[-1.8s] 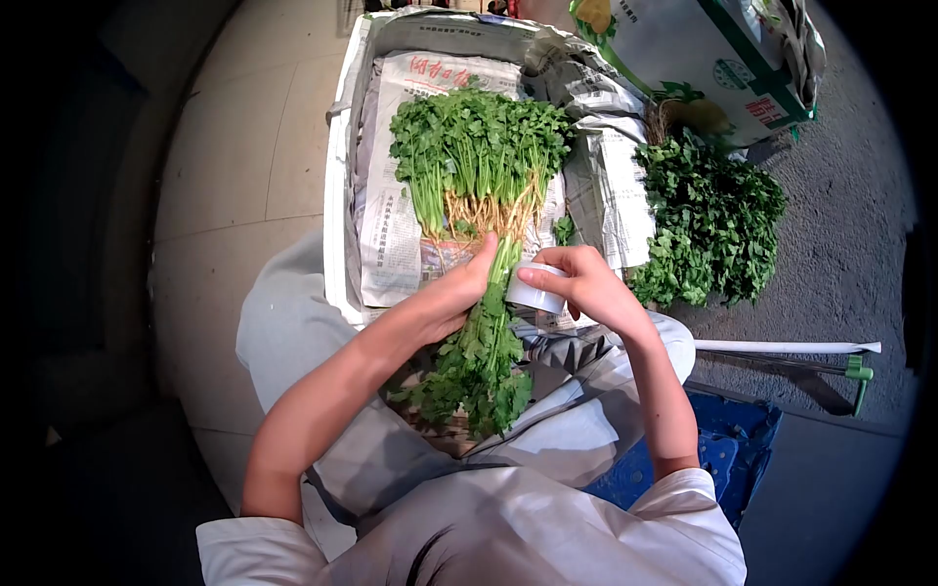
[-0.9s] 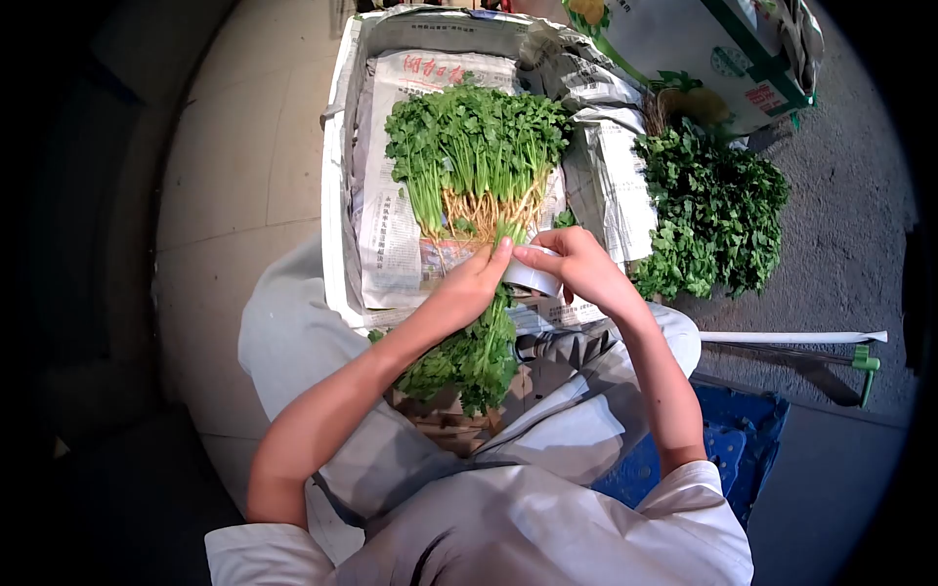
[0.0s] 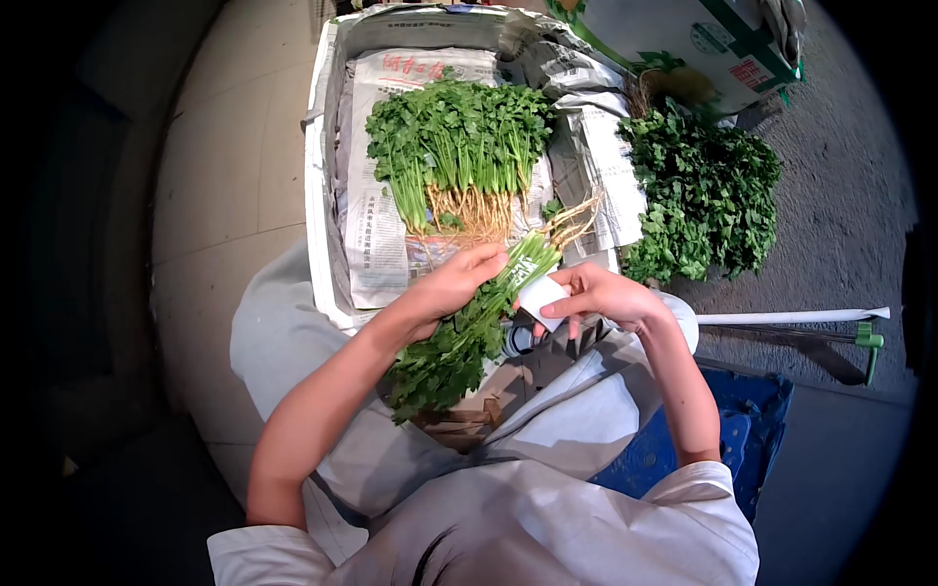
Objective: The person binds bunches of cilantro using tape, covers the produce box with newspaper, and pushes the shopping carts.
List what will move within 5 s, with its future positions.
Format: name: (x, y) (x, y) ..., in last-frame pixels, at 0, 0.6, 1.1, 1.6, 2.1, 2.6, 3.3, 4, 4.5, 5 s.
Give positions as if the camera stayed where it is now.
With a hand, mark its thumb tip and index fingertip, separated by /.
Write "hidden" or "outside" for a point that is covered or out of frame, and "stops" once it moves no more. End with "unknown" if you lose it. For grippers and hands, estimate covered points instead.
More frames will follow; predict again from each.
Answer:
cilantro bunch with roots: (488, 305) (492, 305) (501, 341) (492, 325) (491, 273) (501, 289) (509, 339) (486, 305) (490, 272) (515, 312)
white tape roll: (544, 302) (538, 294) (528, 263) (491, 239) (584, 266) (569, 298) (532, 267) (506, 210) (603, 309) (557, 278)
left hand: (506, 255)/(516, 266) (507, 261)/(508, 270) (536, 301)/(531, 342) (518, 284)/(506, 267) (502, 228)/(523, 225) (509, 243)/(535, 245) (541, 309)/(544, 332) (510, 264)/(510, 267) (497, 231)/(516, 226) (530, 280)/(541, 283)
right hand: (543, 312)/(524, 305) (528, 303)/(519, 285) (538, 297)/(505, 271) (498, 248)/(473, 263) (572, 309)/(557, 284) (566, 326)/(552, 307) (558, 314)/(525, 275) (503, 215)/(492, 233) (597, 342)/(583, 313) (561, 312)/(552, 293)

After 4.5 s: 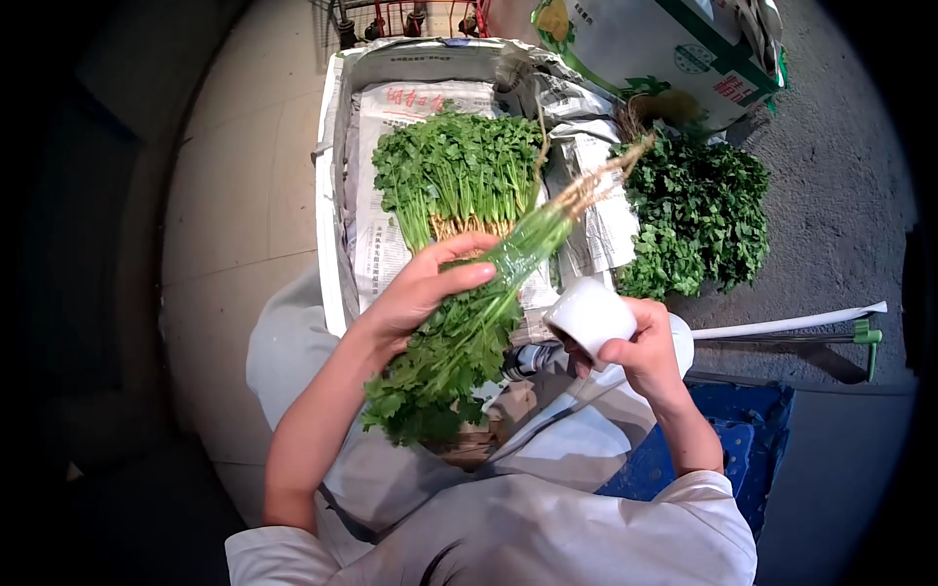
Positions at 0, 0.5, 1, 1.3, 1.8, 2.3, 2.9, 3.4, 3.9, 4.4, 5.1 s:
cilantro bunch with roots: (488, 293) (512, 330) (503, 366) (485, 304) (492, 285) (480, 288) (472, 287) (484, 281) (486, 293) (479, 291) (491, 309)
white tape roll: (589, 322) (549, 298) (516, 279) (516, 242) (561, 266) (521, 261) (514, 262) (522, 262) (534, 270) (593, 190) (614, 171)
left hand: (493, 257)/(510, 251) (525, 300)/(536, 303) (535, 335)/(527, 353) (493, 271)/(507, 273) (488, 260)/(510, 245) (485, 244)/(498, 250) (487, 260)/(495, 256) (482, 251)/(493, 255) (478, 247)/(497, 257) (465, 232)/(492, 247) (489, 246)/(532, 260)
right hand: (584, 352)/(572, 328) (557, 330)/(549, 313) (553, 292)/(506, 277) (524, 273)/(503, 258) (561, 290)/(558, 272) (512, 267)/(527, 212) (496, 256)/(523, 235) (525, 246)/(534, 234) (530, 256)/(549, 246) (572, 187)/(599, 176) (575, 216)/(579, 206)

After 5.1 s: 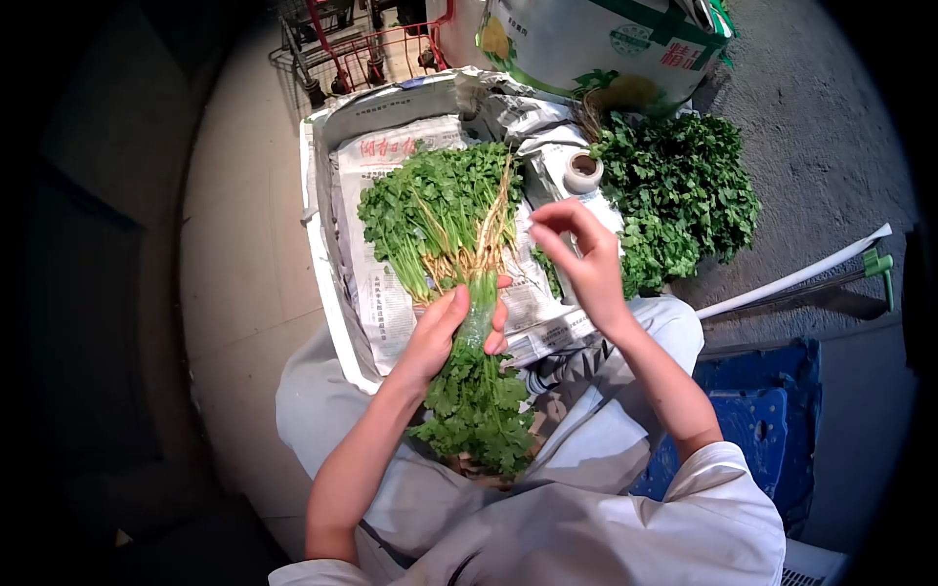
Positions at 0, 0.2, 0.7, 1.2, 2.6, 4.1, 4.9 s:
cilantro bunch with roots: (475, 337) (479, 338) (466, 363) (441, 369) (165, 137) (668, 171) hidden
large pile of taped cilantro bunches: (674, 185) (674, 185) (674, 185) (674, 185) (674, 185) (692, 198) (671, 198)
left hand: (458, 281)/(506, 283) (470, 289)/(507, 320) (458, 324)/(494, 320) (446, 362)/(465, 327) (213, 135)/(281, 129) (662, 144)/(638, 145) (660, 145)/(643, 161)
right hand: (533, 235)/(537, 223) (499, 269)/(504, 255) (581, 262)/(584, 258) (471, 331)/(474, 307) (269, 42)/(272, 22) (699, 161)/(704, 165) (673, 151)/(701, 172)

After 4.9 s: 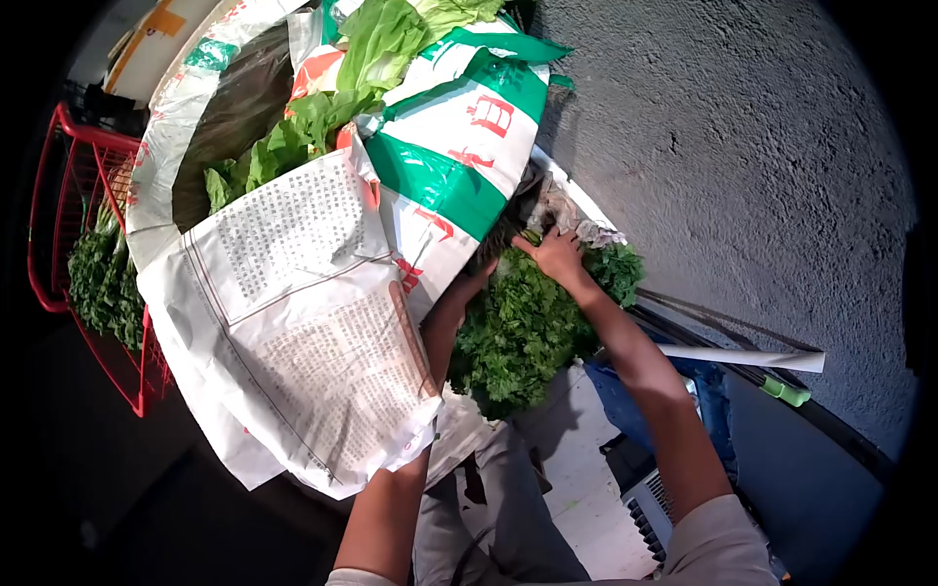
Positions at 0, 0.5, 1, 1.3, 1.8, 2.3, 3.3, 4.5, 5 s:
large pile of taped cilantro bunches: (520, 315) (527, 314) (526, 315) (531, 327) (577, 352) (561, 330) (575, 355) outside outside
left hand: (491, 264)/(484, 262) (490, 273)/(492, 270) (488, 291)/(492, 282) (520, 330)/(498, 293) (605, 371)/(554, 315) (567, 316)/(525, 286) (587, 375)/(549, 322) outside outside
right hand: (515, 239)/(564, 221) (539, 258)/(546, 256) (534, 274)/(529, 251) (538, 323)/(571, 287) (624, 349)/(620, 330) (597, 301)/(608, 287) (635, 338)/(607, 330) unknown

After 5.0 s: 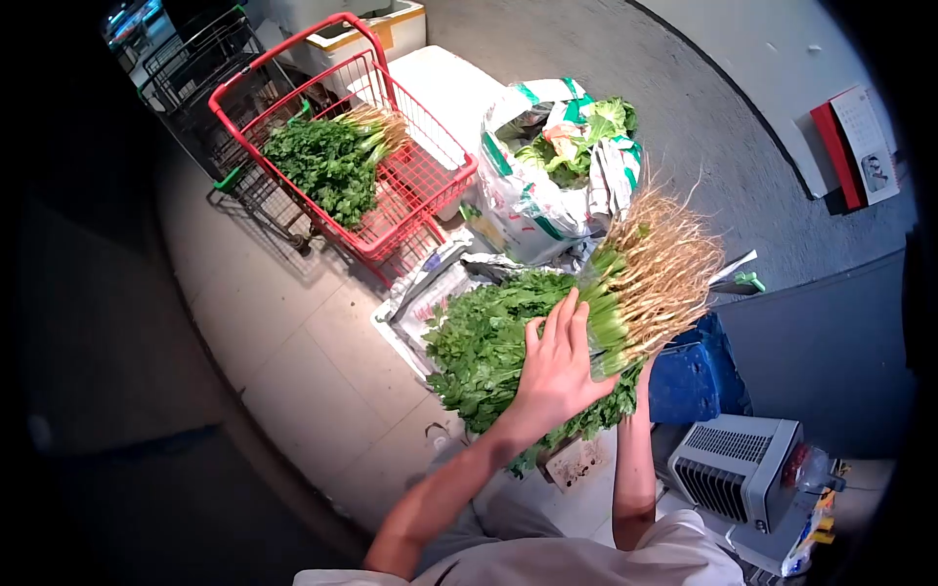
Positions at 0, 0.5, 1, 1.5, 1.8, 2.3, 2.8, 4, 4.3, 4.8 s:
large pile of taped cilantro bunches: (572, 334) (445, 268) (347, 158) (363, 178) (361, 183) (366, 184) (354, 169) stops
crumpled newspaper scrap: hidden hidden hidden (434, 198) (440, 208) (479, 176) (630, 415) (645, 234) stops
small taped cilantro bunch: hidden (605, 314) (605, 314) (605, 314) (605, 314) (605, 314) (605, 314) (599, 307) (546, 331) (375, 210)
left hand: (611, 374)/(581, 303) (479, 238)/(427, 198) (354, 114)/(353, 117) (408, 111)/(413, 106) (411, 199)/(414, 203) (397, 197)/(402, 197) (494, 407)/(516, 388) (594, 294)/(597, 290) (555, 278)/(559, 275) (391, 131)/(405, 115)
right hand: (649, 324)/(626, 309) (530, 215)/(491, 230) (394, 114)/(400, 163) (404, 182)/(409, 184) (397, 204)/(396, 201) (494, 268)/(495, 271) (649, 416)/(644, 397) (614, 311)/(631, 281) (558, 318)/(565, 293) (383, 162)/(390, 172)

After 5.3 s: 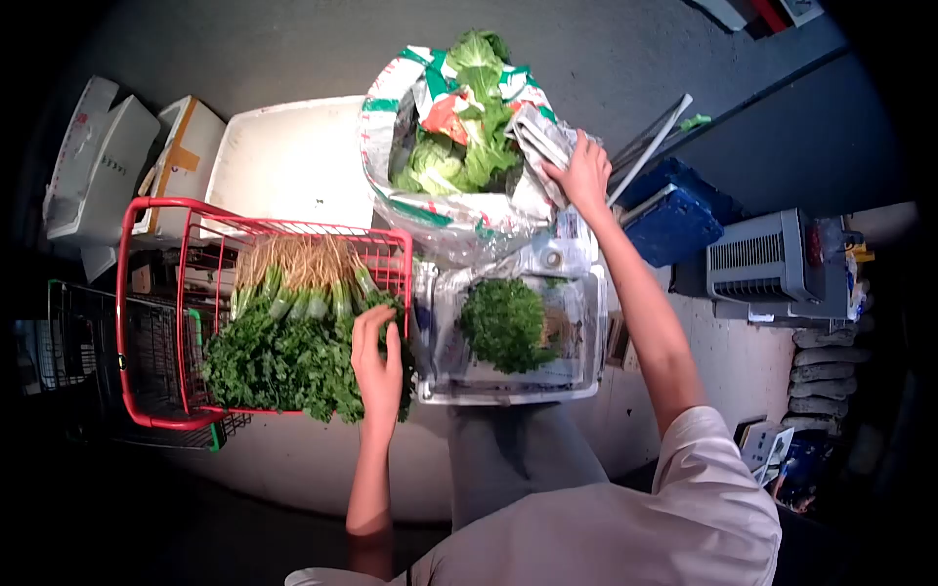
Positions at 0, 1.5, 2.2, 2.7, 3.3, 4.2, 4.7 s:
large newspaper sheet: (548, 146) (557, 369) (507, 395) (560, 349) (518, 336) (522, 336) (520, 327)
left hand: (392, 329)/(390, 316) (490, 394)/(487, 383) (472, 417)/(467, 408) (499, 431)/(522, 405) (474, 342)/(456, 331) (471, 286)/(465, 281) (495, 295)/(486, 279)
right hand: (547, 165)/(580, 136) (616, 355)/(605, 357) (548, 391)/(534, 390) (603, 293)/(593, 288) (584, 324)/(587, 326) (585, 329)/(588, 332) (530, 321)/(539, 304)

